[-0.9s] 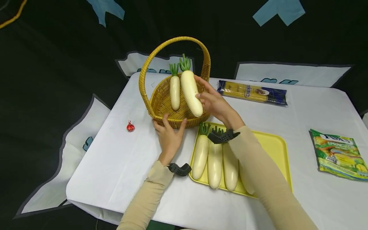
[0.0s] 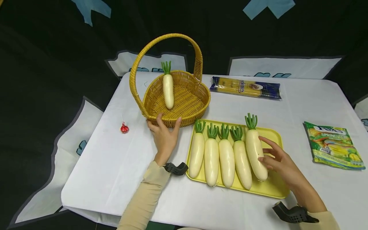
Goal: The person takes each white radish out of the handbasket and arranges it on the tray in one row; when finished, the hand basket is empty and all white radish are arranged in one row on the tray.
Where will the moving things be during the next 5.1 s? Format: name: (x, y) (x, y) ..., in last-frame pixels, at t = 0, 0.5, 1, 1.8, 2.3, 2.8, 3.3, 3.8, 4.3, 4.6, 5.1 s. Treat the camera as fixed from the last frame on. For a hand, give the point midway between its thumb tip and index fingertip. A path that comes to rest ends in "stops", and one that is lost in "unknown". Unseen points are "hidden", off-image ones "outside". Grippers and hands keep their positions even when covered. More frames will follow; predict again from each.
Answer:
white radish with green top: (255, 152) (258, 166) stops
right hand: (254, 145) (254, 158) (250, 160) (241, 139) (216, 118) (183, 88) (166, 85) (161, 94) (161, 96) (161, 95) (167, 94)

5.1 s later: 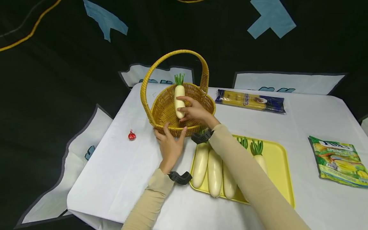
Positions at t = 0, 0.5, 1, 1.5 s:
white radish with green top: (180, 100) (207, 103) (272, 150) (276, 177)
right hand: (174, 103) (205, 114) (263, 155) (267, 182)

